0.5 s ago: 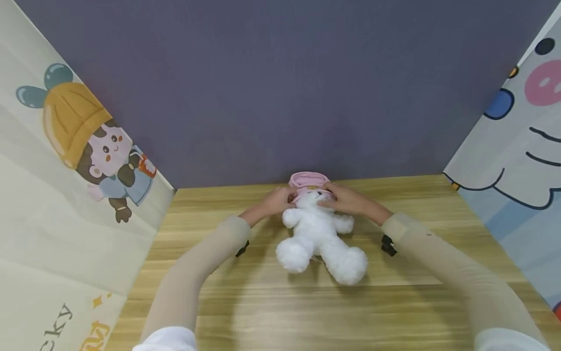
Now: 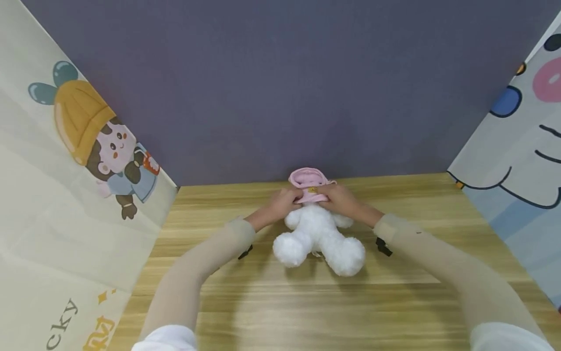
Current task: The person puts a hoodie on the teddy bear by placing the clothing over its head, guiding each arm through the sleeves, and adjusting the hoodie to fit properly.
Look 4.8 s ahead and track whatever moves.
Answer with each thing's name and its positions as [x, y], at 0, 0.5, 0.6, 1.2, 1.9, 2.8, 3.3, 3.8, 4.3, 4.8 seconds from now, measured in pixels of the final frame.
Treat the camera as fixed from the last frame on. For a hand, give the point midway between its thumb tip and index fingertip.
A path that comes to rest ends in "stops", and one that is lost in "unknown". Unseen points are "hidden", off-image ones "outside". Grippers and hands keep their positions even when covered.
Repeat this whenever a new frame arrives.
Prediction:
white teddy bear: [316, 225] [314, 224] [316, 223] [311, 222] [316, 223] [335, 232] [339, 235] [332, 234] [328, 231] [316, 226]
small pink hoodie: [310, 185] [309, 184] [312, 183] [312, 185] [315, 186] [333, 183] [334, 185] [328, 185] [325, 186] [314, 186]
left hand: [301, 203] [298, 200] [300, 200] [300, 201] [301, 201] [321, 191] [325, 196] [315, 195] [314, 194] [307, 197]
right hand: [323, 199] [342, 195] [339, 195] [336, 197] [339, 195] [348, 196] [349, 195] [345, 194] [344, 200] [331, 197]

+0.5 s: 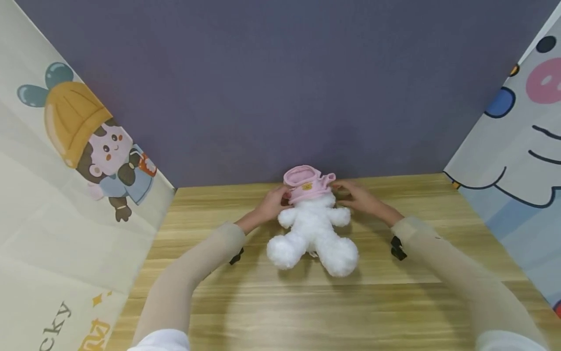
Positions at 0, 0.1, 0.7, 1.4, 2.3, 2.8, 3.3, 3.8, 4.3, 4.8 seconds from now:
white teddy bear: [312, 224] [314, 223] [309, 223] [314, 224] [332, 233] [336, 235] [330, 234] [325, 231] [314, 226] [310, 222]
small pink hoodie: [307, 184] [309, 184] [310, 186] [313, 186] [331, 183] [331, 185] [326, 186] [322, 186] [311, 186] [309, 184]
left hand: [296, 201] [298, 201] [298, 202] [298, 201] [318, 191] [322, 196] [313, 195] [311, 194] [304, 198] [302, 198]
right hand: [339, 195] [336, 196] [333, 197] [336, 195] [345, 197] [346, 196] [343, 195] [341, 201] [329, 197] [324, 195]

